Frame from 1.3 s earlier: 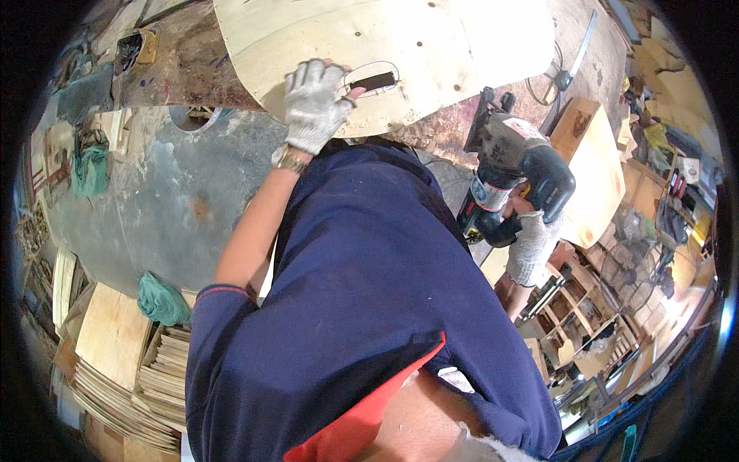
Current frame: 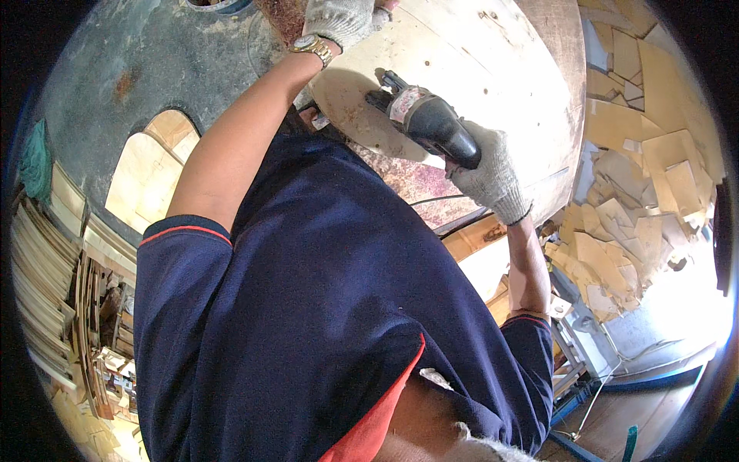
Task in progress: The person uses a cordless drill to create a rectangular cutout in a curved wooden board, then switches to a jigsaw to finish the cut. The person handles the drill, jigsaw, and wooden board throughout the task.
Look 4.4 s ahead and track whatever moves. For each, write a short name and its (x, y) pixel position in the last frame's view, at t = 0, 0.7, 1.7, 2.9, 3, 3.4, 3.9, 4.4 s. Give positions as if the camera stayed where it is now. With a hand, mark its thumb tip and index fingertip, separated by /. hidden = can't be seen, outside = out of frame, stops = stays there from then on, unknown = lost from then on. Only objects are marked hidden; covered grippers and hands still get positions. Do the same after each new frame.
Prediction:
cordless jigsaw: (425, 120) (426, 123) (427, 119) (388, 274) (385, 275) (412, 240) (406, 206) (405, 199)
curved plywood board with cutout: (450, 75) (457, 74) (462, 71) (415, 79) (414, 78) (423, 64) (445, 65) (429, 67)
long steel ruler: (542, 211) (542, 211) (542, 211) (542, 211) (542, 211) (542, 211) (542, 211) (518, 238)
left hand: (390, 2)/outside (387, 1)/outside (387, 3)/outside (368, 110)/(372, 97) (365, 112)/(369, 97) (376, 110)/(378, 93) (361, 77)/(345, 72) (299, 60)/(293, 48)
right hand: (451, 159)/(449, 143) (450, 163)/(449, 144) (452, 156)/(452, 143) (385, 296)/(389, 291) (382, 296)/(385, 291) (411, 259)/(411, 255) (425, 225)/(420, 217) (500, 186)/(488, 194)

